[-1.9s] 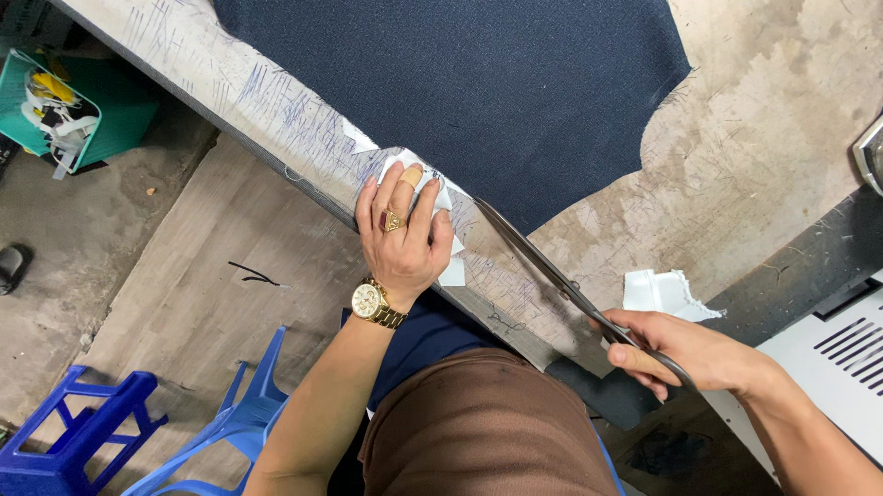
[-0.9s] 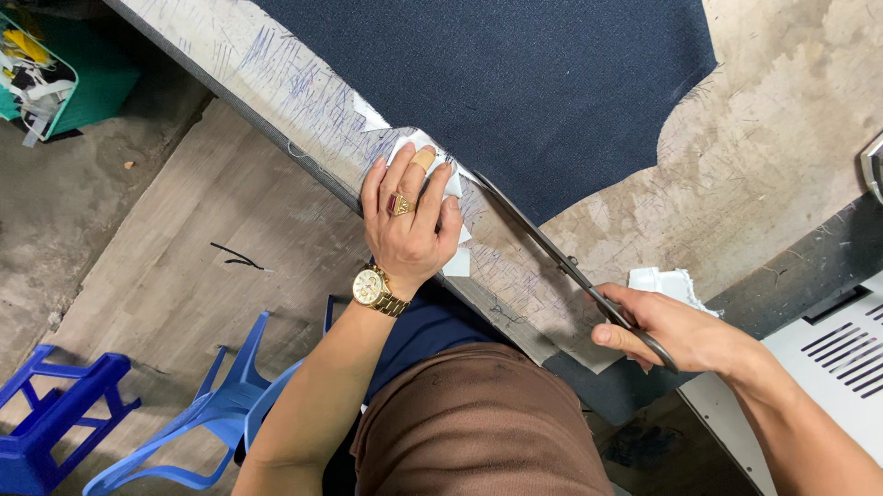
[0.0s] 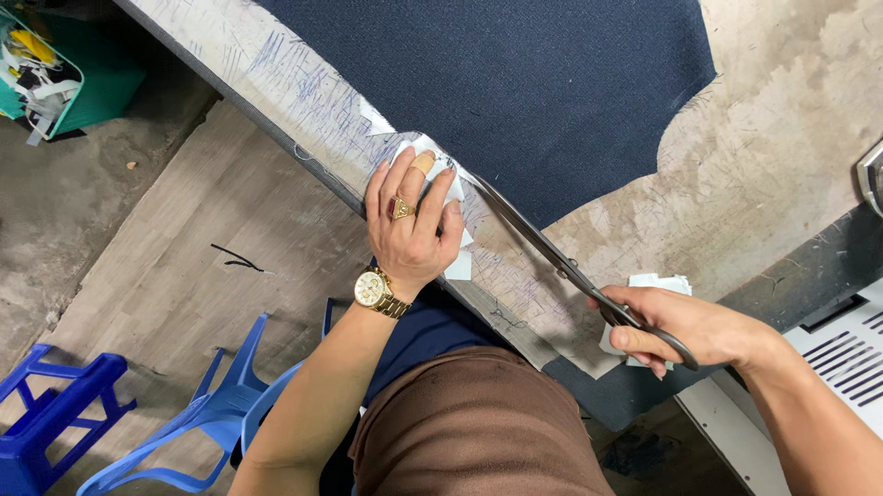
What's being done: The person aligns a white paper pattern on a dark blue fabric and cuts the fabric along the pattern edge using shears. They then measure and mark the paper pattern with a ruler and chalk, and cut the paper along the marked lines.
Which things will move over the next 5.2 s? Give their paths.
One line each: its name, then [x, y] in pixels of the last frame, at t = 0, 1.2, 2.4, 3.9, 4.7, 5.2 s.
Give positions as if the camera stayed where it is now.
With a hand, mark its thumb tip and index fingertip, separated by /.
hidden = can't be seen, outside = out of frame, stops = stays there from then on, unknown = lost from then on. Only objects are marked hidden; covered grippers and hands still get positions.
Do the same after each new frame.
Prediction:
large metal shears: [568, 271] [555, 252] [541, 228] [511, 282] [487, 254] [470, 213]
white trimming scrap: [439, 163] [441, 161] [438, 164] [331, 272] hidden hidden
left hand: [450, 201]/[450, 173] [449, 194]/[456, 173] [446, 195]/[451, 170] [286, 232]/[279, 201] [300, 205]/[317, 203] [374, 118]/[388, 130]
right hand: [604, 341]/[606, 335] [586, 323]/[582, 310] [578, 299]/[570, 285] [551, 348]/[557, 361] [533, 322]/[497, 321] [498, 279]/[508, 287]

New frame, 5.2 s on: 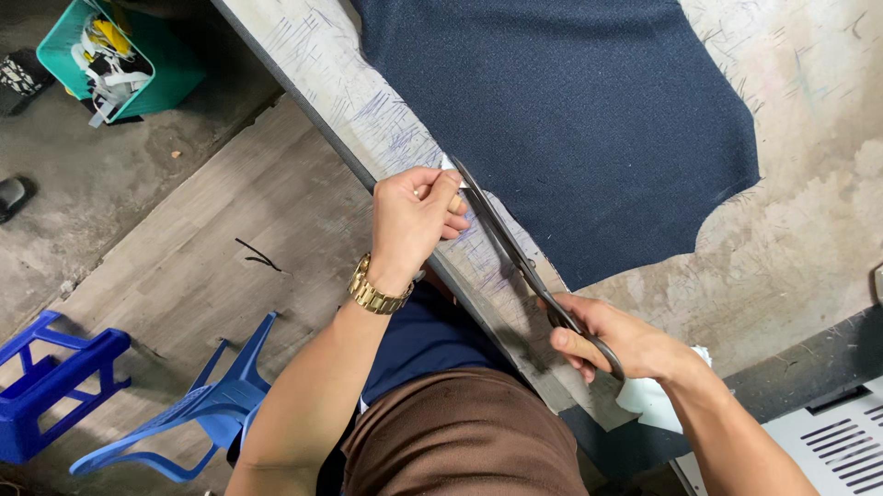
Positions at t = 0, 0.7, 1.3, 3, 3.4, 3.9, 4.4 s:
large metal shears: [530, 273] [524, 257] [607, 315] [845, 232] stops
dark blue fabric piece: [573, 117] [573, 117] [573, 117] outside outside stops
small white triangular scrap: [447, 164] [448, 162] [389, 279] hidden hidden hidden hidden
left hand: [456, 177]/[463, 187] [453, 175]/[463, 185] [356, 263]/[358, 269] outside unknown
right hand: [546, 334]/[549, 341] [536, 326]/[538, 323] [589, 388]/[576, 375] outside outside outside outside/[480, 2]

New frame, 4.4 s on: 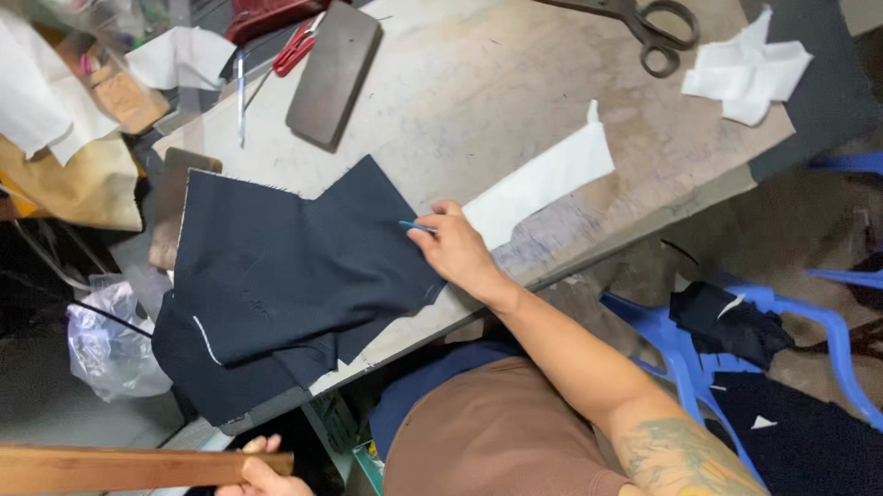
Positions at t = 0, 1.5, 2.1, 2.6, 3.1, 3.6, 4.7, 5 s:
wooden ruler: hidden [521, 113] [528, 100] [548, 163] stops
blue tailor's chalk: [417, 227] [624, 180] [620, 208] [596, 224] [595, 229] [606, 218] [611, 142] [529, 200]
right hand: [408, 232]/[409, 228] [641, 178]/[630, 177] [634, 203]/[624, 206] [604, 214]/[598, 220] [601, 221]/[596, 226] [615, 211]/[614, 211] [613, 142]/[610, 151] [529, 195]/[536, 188]

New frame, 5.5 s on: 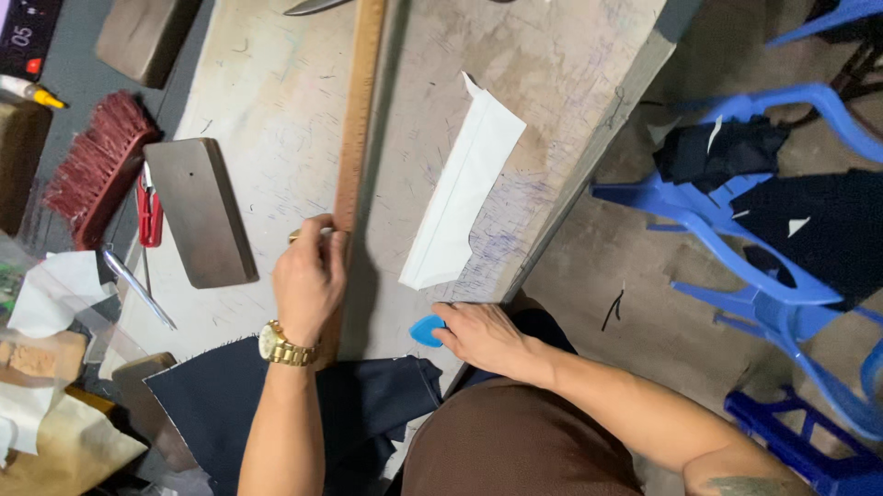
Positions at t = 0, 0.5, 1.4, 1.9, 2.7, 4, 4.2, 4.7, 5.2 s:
large metal shears: [317, 6] outside outside outside [512, 35] [477, 112] [469, 138] [466, 149] [453, 174]
wooden ruler: [352, 158] [291, 68] stops
left hand: [344, 239]/[342, 225] [362, 285]/[351, 275] [504, 158]/[469, 223] [502, 162]/[465, 222] stops
right hand: [440, 329]/[434, 309] outside outside outside [586, 23]/[560, 17] [549, 101]/[526, 82] [539, 133]/[518, 108] [533, 139]/[514, 106] [512, 158]/[495, 131]

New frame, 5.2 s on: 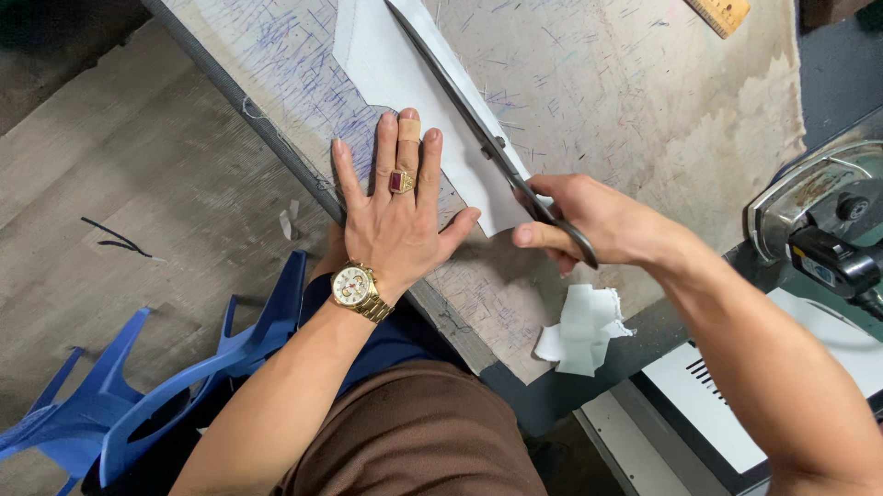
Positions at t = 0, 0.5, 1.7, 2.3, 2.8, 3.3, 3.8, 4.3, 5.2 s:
large metal shears: [494, 149] [528, 84] [345, 210] [330, 291] [545, 306] [660, 145] [659, 153] stops
white pattern piece with pointed end: [439, 110] [439, 110] [439, 110] [439, 110] [439, 110] [439, 110] outside outside outside
long white curved strip: hidden hidden hidden hidden hidden [575, 348] [589, 362] [622, 361] [525, 61]
narrow white offcut: hidden [470, 104] [470, 104] [489, 115] [387, 133] hidden hidden hidden hidden
left hand: [476, 211]/[434, 129] [475, 213]/[431, 134] [335, 56]/[346, 27] outside [201, 127]/[189, 131] [333, 118]/[351, 116] [736, 106]/[770, 103] [597, 323]/[585, 317] outside
right hand: [514, 234]/[528, 220] [572, 178]/[593, 141] [321, 292]/[307, 282] [298, 371]/[311, 346] [479, 341]/[477, 335] [647, 228]/[669, 208] [627, 371]/[632, 369] [603, 366]/[625, 364] [435, 140]/[517, 113]

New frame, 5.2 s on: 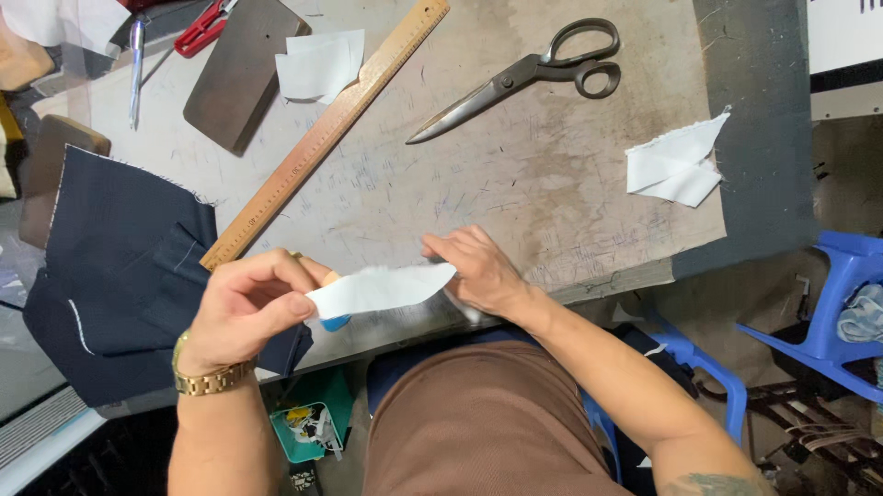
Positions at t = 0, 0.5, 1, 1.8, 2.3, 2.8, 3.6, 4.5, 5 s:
long white curved strip: [384, 289] [442, 232] [420, 217] stops
long white frayed strip: [675, 163] [680, 159] [630, 153] [489, 267] [441, 233] [441, 230] [442, 228] [410, 234] [415, 234]
left hand: [319, 296]/[317, 301] [332, 255]/[327, 242] [492, 216]/[495, 188] [409, 293]/[409, 291] [358, 249]/[353, 251] [350, 245]/[332, 247] [315, 250]/[306, 243] [293, 250]/[292, 244] [304, 120]/[304, 111]
right hand: [434, 280]/[435, 226] [643, 204]/[636, 199] [645, 158]/[660, 148] [567, 253]/[576, 233] [502, 224]/[507, 201] [533, 206]/[550, 183] [553, 202]/[580, 179] [495, 211]/[501, 206] [498, 187]/[508, 179]

